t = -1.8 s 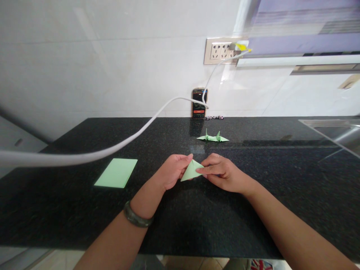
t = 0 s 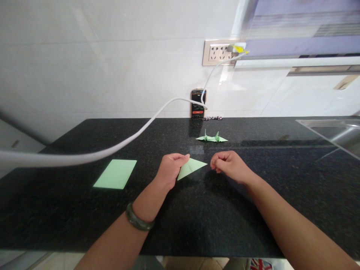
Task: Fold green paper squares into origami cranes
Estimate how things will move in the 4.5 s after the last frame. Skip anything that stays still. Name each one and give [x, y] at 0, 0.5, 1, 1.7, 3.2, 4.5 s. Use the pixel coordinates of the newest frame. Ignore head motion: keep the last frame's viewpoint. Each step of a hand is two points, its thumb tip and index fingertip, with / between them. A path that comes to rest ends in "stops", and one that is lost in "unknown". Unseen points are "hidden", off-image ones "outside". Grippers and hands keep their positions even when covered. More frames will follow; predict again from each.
folded green origami paper: [190, 167] [201, 168] [202, 166] [198, 163] [198, 163] [203, 164]
left hand: [191, 156]/[190, 162] [198, 162]/[198, 164] [198, 161]/[197, 167] [195, 158]/[196, 165] stops
right hand: [213, 162]/[213, 169] [200, 166]/[200, 168] [200, 164]/[197, 166] [209, 156]/[202, 163] [202, 167]/[201, 168] [213, 155]/[203, 152]

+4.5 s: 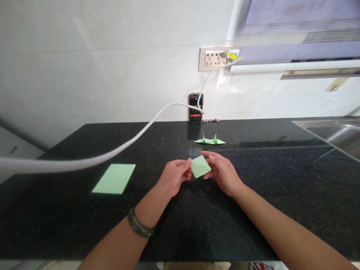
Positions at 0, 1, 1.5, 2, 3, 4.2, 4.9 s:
folded green origami paper: [200, 167] [201, 163] [203, 159] [204, 160] [205, 166] [203, 170] [199, 162]
left hand: [192, 159]/[192, 168] [205, 173]/[204, 172] [203, 172]/[202, 176] [204, 174]/[203, 179] [207, 173]/[208, 177] [195, 161]/[197, 176] [201, 167]/[200, 168]
right hand: [210, 158]/[201, 155] [198, 172]/[197, 168] [198, 172]/[199, 169] [200, 169]/[203, 173] [207, 160]/[208, 165] [205, 163]/[207, 169] [204, 163]/[203, 160]

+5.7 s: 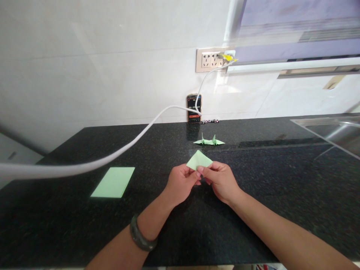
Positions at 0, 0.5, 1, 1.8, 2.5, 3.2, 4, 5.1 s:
folded green origami paper: [199, 161] [201, 167] [205, 175] [192, 167] [197, 170] [198, 173] [198, 175] [198, 177]
left hand: [203, 172]/[202, 175] [206, 179]/[206, 180] [206, 176]/[206, 182] [184, 157]/[198, 163] [194, 164]/[202, 166] [200, 169]/[204, 168] [200, 170]/[203, 170] [197, 168]/[199, 171]
right hand: [200, 168]/[203, 175] [204, 166]/[203, 164] [206, 162]/[204, 165] [202, 167]/[200, 164] [204, 167]/[200, 163] [203, 167]/[199, 164] [204, 168]/[196, 164] [202, 167]/[201, 170]

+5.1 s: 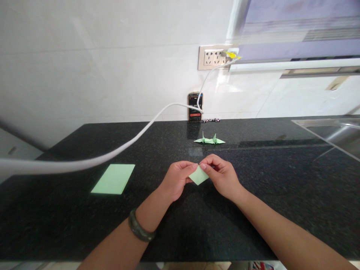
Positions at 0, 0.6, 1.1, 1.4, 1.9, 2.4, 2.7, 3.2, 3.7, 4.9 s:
folded green origami paper: [199, 175] [202, 172] [203, 173] [203, 169] [202, 170] [203, 180] [196, 170] stops
left hand: [198, 166]/[200, 169] [202, 171]/[200, 169] [202, 169]/[200, 174] [201, 168]/[198, 178] [206, 173]/[204, 179] [203, 173]/[204, 175] [196, 165]/[197, 166] [194, 163]/[197, 162] [196, 163]/[197, 163] [193, 160]/[196, 161]
right hand: [203, 165]/[202, 168] [206, 161]/[206, 165] [207, 161]/[207, 165] [210, 158]/[210, 161] [207, 161]/[207, 165] [202, 167]/[202, 172] [199, 168]/[200, 169] [199, 168]/[199, 178] [202, 165]/[204, 173] [201, 166]/[199, 164]

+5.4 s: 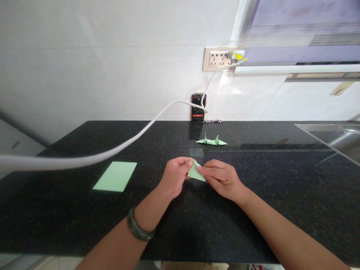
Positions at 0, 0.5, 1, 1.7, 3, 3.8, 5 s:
folded green origami paper: [195, 171] [195, 171] [194, 174] [195, 174] [196, 176] [196, 173] [197, 163]
left hand: [195, 161]/[197, 163] [195, 161]/[197, 163] [197, 162]/[196, 166] [196, 162]/[196, 165] [192, 157]/[198, 172] [196, 161]/[194, 168] [198, 164]/[197, 174]
right hand: [206, 176]/[195, 170] [204, 176]/[195, 175] [202, 178]/[193, 177] [198, 173]/[203, 181] [200, 177]/[205, 183] [200, 171]/[201, 177] [204, 174]/[198, 169]

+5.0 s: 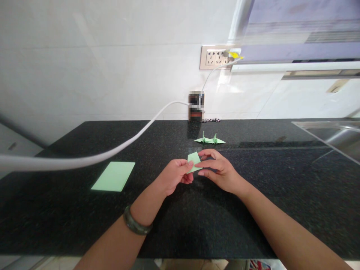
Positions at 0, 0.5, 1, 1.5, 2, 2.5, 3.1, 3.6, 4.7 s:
folded green origami paper: [194, 161] [197, 161] [198, 160] [197, 162] [197, 162] [199, 173] [196, 167] stops
left hand: [195, 162]/[195, 173] [196, 165]/[196, 172] [199, 169]/[202, 168] [199, 169]/[199, 170] [199, 168]/[198, 174] [197, 171]/[197, 172] [196, 162]/[197, 164] [197, 164]/[195, 166] [195, 165]/[194, 171]
right hand: [201, 172]/[195, 167] [203, 167]/[198, 165] [203, 163]/[202, 163] [201, 164]/[201, 163] [202, 163]/[201, 161] [200, 175]/[203, 179] [196, 170]/[197, 173] stops

